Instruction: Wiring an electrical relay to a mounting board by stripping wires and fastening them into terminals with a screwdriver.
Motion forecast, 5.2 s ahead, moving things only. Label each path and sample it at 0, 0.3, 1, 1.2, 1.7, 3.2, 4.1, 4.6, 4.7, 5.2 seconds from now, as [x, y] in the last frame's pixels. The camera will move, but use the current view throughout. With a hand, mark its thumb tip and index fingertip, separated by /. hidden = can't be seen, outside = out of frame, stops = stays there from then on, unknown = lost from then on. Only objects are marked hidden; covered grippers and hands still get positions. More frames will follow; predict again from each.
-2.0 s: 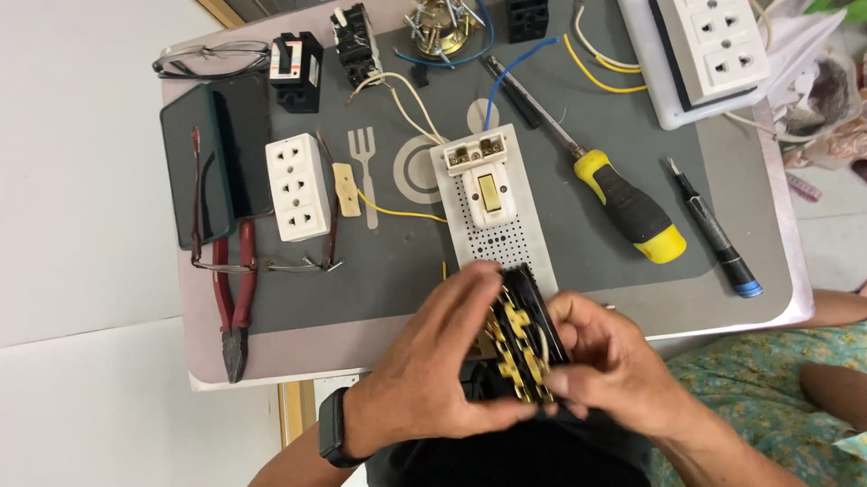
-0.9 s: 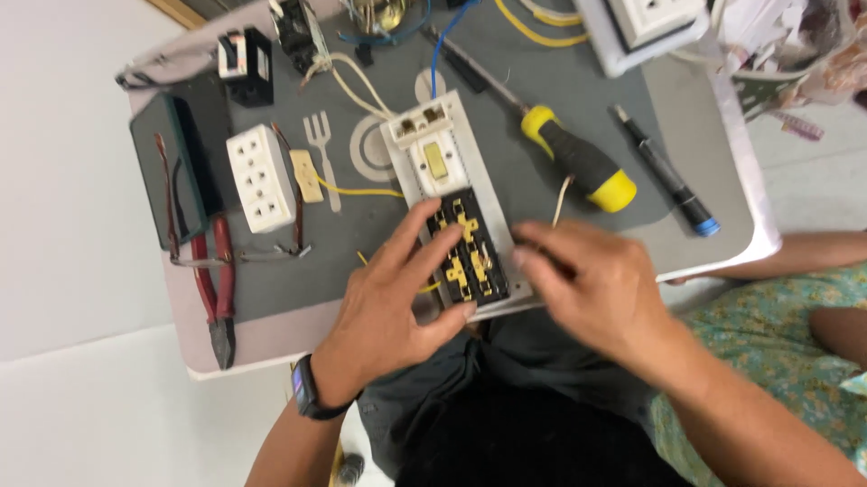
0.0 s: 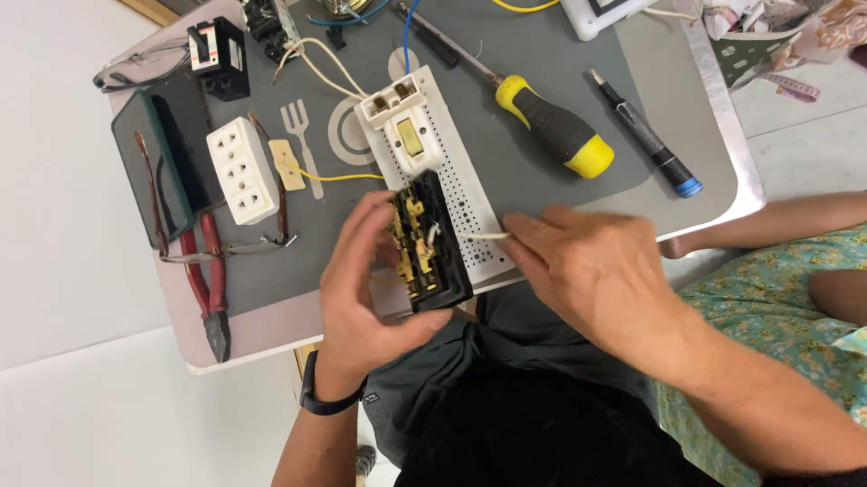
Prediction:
black socket base with brass terminals: [428, 243] [378, 214] [393, 221] [396, 224] [427, 196] [483, 231] [528, 269] [479, 264] [476, 271] [465, 281]
white mounting board with switch and fuse holder: [433, 181] [433, 181] [433, 181] [433, 181] [433, 181] [433, 181] [438, 220] [450, 277] stops
short white wire: [494, 235] [461, 206] [462, 204] [464, 211] hidden hidden hidden [502, 309] [493, 315] [518, 290]
left hand: [444, 311]/[394, 204] [396, 297]/[331, 182] [406, 286]/[337, 191] [412, 289]/[338, 191] [428, 243]/[363, 142] [486, 291]/[409, 164] [519, 321]/[462, 206] [453, 309]/[423, 206] [452, 315]/[421, 211] [446, 332]/[411, 221]
right hand: [514, 236]/[516, 221] [488, 218]/[471, 218] [476, 220]/[462, 213] [475, 224]/[458, 218] [483, 235]/[490, 241] [507, 274]/[515, 275] [485, 338]/[482, 369] [521, 336]/[532, 304] [513, 327]/[514, 315] [513, 299]/[504, 294]

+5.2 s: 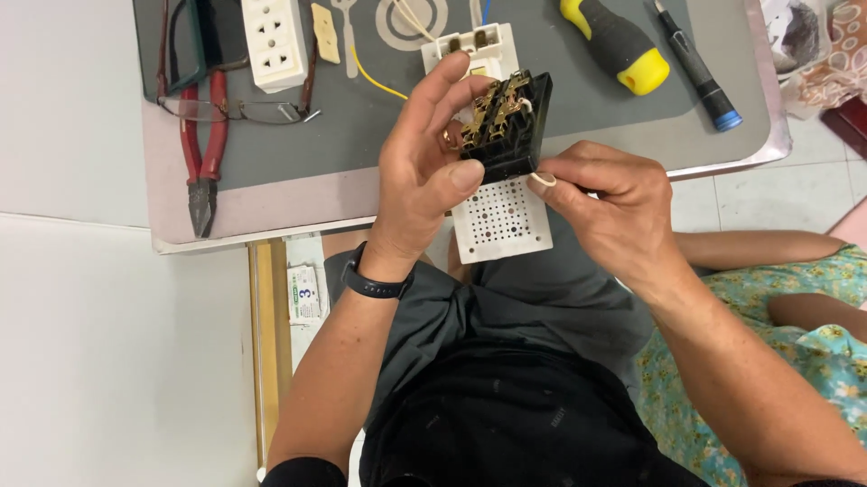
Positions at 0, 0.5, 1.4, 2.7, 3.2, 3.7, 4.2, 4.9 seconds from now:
black socket base with brass terminals: [508, 127] [507, 134] [483, 136] [489, 215] stops
white mounting board with switch and fuse holder: [485, 146] [485, 146] [485, 146] [501, 165] [495, 155] [493, 153] [489, 153] [498, 151]
left hand: [481, 175]/[464, 63] [480, 183]/[460, 70] [500, 226]/[465, 123] [500, 301]/[487, 204] [499, 288]/[486, 209] [496, 287]/[483, 213] [497, 282]/[496, 214] [497, 283]/[480, 215]
right hand: [538, 186]/[531, 177] [537, 191]/[525, 180] [528, 195]/[534, 204] [533, 247]/[516, 228] [531, 221]/[532, 221] [535, 227]/[533, 228] [533, 224]/[526, 215] [501, 236]/[492, 208]

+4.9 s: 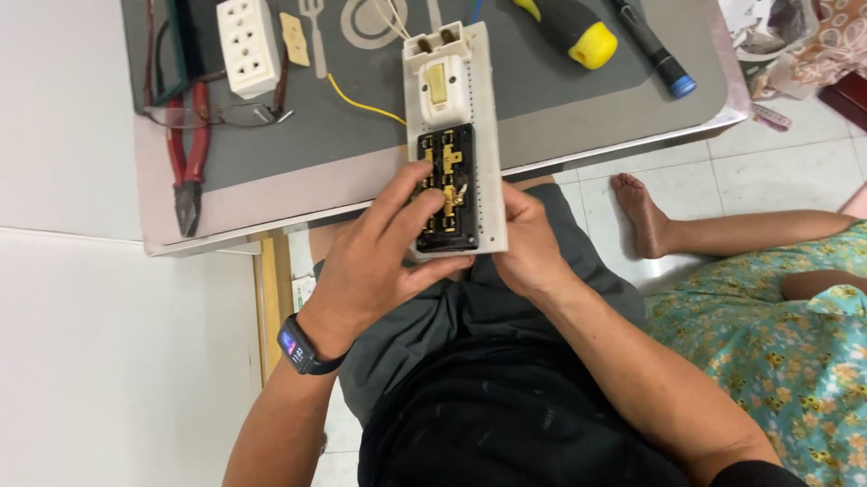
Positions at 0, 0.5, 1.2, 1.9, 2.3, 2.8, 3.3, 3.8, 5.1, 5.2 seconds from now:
black socket base with brass terminals: [446, 188] [449, 197] [486, 188] [461, 187] [463, 165] [433, 191] [461, 190] [455, 176] [475, 167] [477, 162]
white mounting board with switch and fuse holder: [454, 139] [448, 149] [461, 145] [451, 138] [449, 136] [453, 138] [448, 138] [448, 136] [477, 96] [483, 90]
left hand: [463, 260]/[437, 192] [431, 269]/[467, 201] [451, 261]/[473, 189] [445, 257]/[454, 176] [432, 245]/[449, 176] [431, 253]/[452, 188] [462, 270]/[444, 184] [485, 238]/[441, 180] [474, 185]/[439, 99] [479, 183]/[441, 99]
right hand: [467, 220]/[457, 195] [470, 244]/[483, 247] [477, 235]/[470, 210] [449, 233]/[446, 189] [460, 242]/[456, 245] [496, 259]/[493, 254] [507, 228]/[499, 175] [509, 225]/[504, 174] [504, 214]/[501, 131] [503, 210]/[498, 134]

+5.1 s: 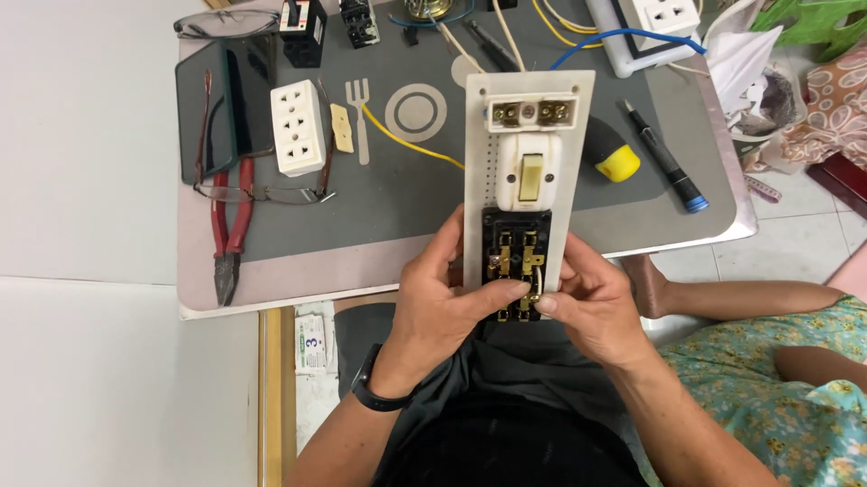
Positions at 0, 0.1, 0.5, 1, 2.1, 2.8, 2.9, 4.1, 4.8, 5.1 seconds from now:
black socket base with brass terminals: [516, 264] [519, 259] [520, 261] [511, 260] [486, 267] [486, 264] [487, 264] [500, 264] [639, 232] [667, 225]
white mounting board with switch and fuse holder: [523, 196] [530, 191] [531, 195] [524, 191] [494, 200] [492, 200] [492, 200] [501, 196] [676, 142] [711, 131]
left hand: [519, 292]/[489, 201] [523, 291]/[491, 203] [527, 288]/[492, 203] [519, 279]/[488, 197] [459, 237]/[448, 202] [459, 236]/[446, 202] [460, 237]/[448, 202] [470, 243]/[453, 198] [617, 205]/[605, 145] [655, 194]/[641, 135]
right hand: [539, 306]/[541, 223] [538, 302]/[537, 224] [536, 304]/[537, 226] [529, 306]/[544, 220] [508, 311]/[524, 219] [505, 301]/[516, 213] [507, 300]/[517, 212] [529, 301]/[539, 208] [647, 281]/[692, 175] [672, 273]/[723, 169]

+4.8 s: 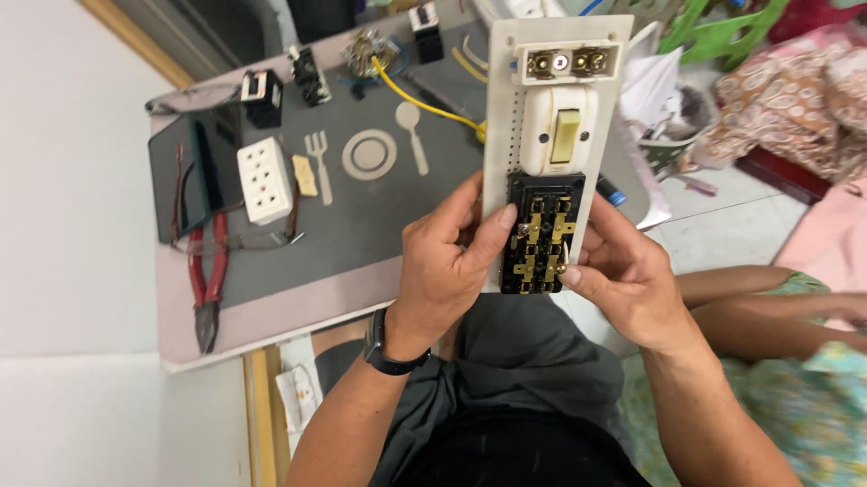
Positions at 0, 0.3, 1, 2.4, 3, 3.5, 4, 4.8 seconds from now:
black socket base with brass terminals: [542, 234] [561, 224] [541, 223] [483, 245] [471, 232] [461, 229] [492, 214] [514, 221]
white mounting board with switch and fuse holder: [550, 157] [573, 144] [542, 142] [462, 171] [454, 168] [441, 166] [478, 147] [509, 145]
left hand: [509, 213]/[493, 167] [532, 198]/[517, 155] [514, 195]/[503, 174] [449, 230]/[441, 207] [429, 229]/[431, 205] [418, 230]/[413, 196] [445, 212]/[441, 172] [474, 215]/[464, 166]
right hand: [565, 276]/[578, 181] [584, 266]/[599, 172] [570, 265]/[579, 175] [521, 276]/[517, 191] [512, 276]/[497, 192] [506, 270]/[487, 185] [541, 266]/[531, 165] [561, 275]/[555, 164]

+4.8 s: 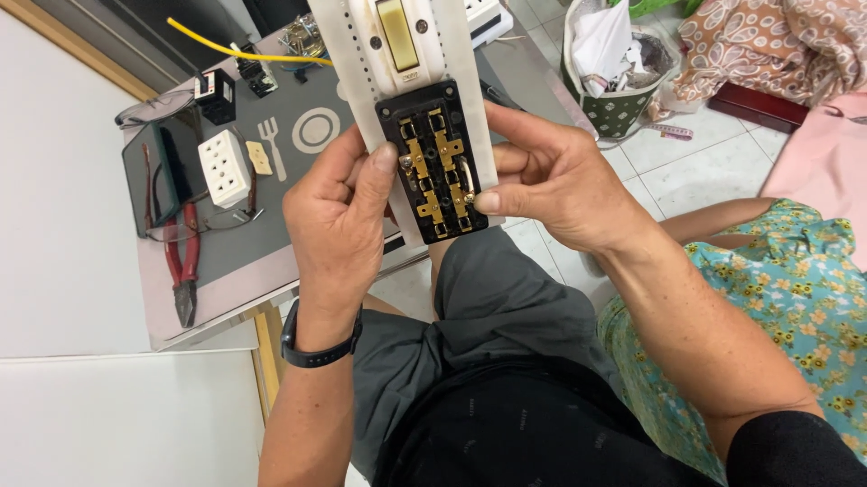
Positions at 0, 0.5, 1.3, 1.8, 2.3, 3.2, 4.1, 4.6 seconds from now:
black socket base with brass terminals: [433, 162] [431, 170] [433, 183] [434, 189] [422, 192] [410, 201] [415, 202] [418, 209]
white mounting board with switch and fuse holder: [413, 92] [402, 98] [403, 118] [406, 125] [398, 129] [385, 134] [386, 136] [394, 140]
left hand: [389, 156]/[380, 118] [389, 171]/[381, 136] [386, 179]/[385, 156] [384, 185]/[380, 156] [376, 183]/[372, 158] [372, 186]/[370, 168] [373, 189]/[366, 173] [433, 272]/[370, 203]
right hand: [487, 208]/[466, 108] [480, 207]/[458, 118] [481, 214]/[467, 149] [492, 218]/[479, 164] [475, 222]/[461, 163] [451, 236]/[442, 165] stops

